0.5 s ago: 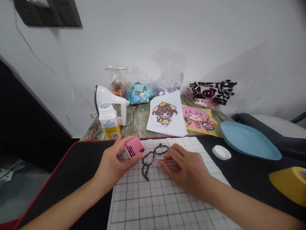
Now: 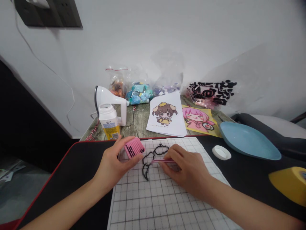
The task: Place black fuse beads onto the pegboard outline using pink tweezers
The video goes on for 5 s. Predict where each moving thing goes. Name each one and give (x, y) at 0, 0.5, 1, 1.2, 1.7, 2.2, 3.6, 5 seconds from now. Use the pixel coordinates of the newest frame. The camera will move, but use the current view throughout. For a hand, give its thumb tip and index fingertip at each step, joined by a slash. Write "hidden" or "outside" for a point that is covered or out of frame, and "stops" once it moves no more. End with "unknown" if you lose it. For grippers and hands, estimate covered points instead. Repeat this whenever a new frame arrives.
pink tweezers: (164, 161) (164, 160) (164, 161) (164, 161) (164, 161) (166, 160) (166, 159) (168, 148)
right hand: (161, 160)/(167, 162) (163, 159)/(168, 162) (162, 160)/(167, 162) (162, 160)/(167, 162) (161, 160)/(167, 162) (163, 158)/(169, 162) (163, 158)/(170, 162) (170, 150)/(169, 147)

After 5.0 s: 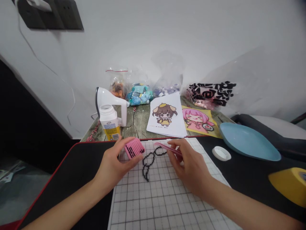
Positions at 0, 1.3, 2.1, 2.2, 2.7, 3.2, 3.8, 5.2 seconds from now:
pink tweezers: (168, 149) (167, 139) (167, 139) (167, 139) (168, 137) (168, 136) (168, 146) (167, 157)
right hand: (170, 150)/(169, 148) (177, 148)/(167, 146) (177, 149)/(168, 146) (177, 149)/(167, 146) (177, 149)/(167, 143) (176, 147)/(168, 143) (172, 148)/(165, 142) (162, 155)/(169, 160)

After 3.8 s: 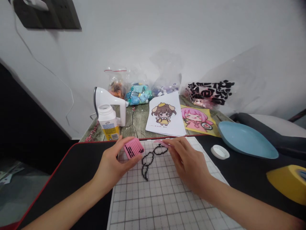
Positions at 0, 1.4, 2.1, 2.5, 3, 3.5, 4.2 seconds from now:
pink ridged bead tray: (133, 148) (134, 148) (137, 153) (138, 155) stops
pink tweezers: (167, 146) (166, 156) (161, 153) (158, 158) (158, 159) (158, 158) (160, 156)
left hand: (139, 154)/(134, 140) (140, 153)/(135, 140) (143, 159)/(139, 142) (144, 164)/(141, 144) stops
right hand: (171, 147)/(164, 141) (161, 155)/(168, 160) (166, 154)/(162, 154) (164, 160)/(158, 157) (163, 161)/(159, 158) (163, 160)/(159, 158) (165, 158)/(162, 157)

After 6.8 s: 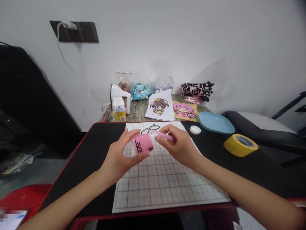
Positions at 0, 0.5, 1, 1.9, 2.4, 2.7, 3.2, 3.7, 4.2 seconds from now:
pink ridged bead tray: (142, 144) (148, 158) (153, 135) (156, 133) (156, 135) (150, 142) (148, 139) stops
pink tweezers: (163, 135) (157, 146) (160, 126) (163, 125) (164, 126) (159, 132) (160, 133) (158, 136) (156, 137)
left hand: (148, 153)/(140, 132) (155, 168)/(144, 139) (161, 142)/(156, 125) (160, 131)/(157, 117) (146, 120)/(147, 120) (147, 123)/(155, 130) (146, 125)/(159, 131) (144, 123)/(154, 130) (146, 124)/(156, 134)
right hand: (156, 136)/(160, 138) (152, 151)/(164, 163) (154, 130)/(164, 140) (158, 129)/(168, 139) (158, 129)/(167, 140) (154, 135)/(158, 147) (153, 135)/(155, 139) (156, 136)/(155, 137) (156, 138)/(154, 138)

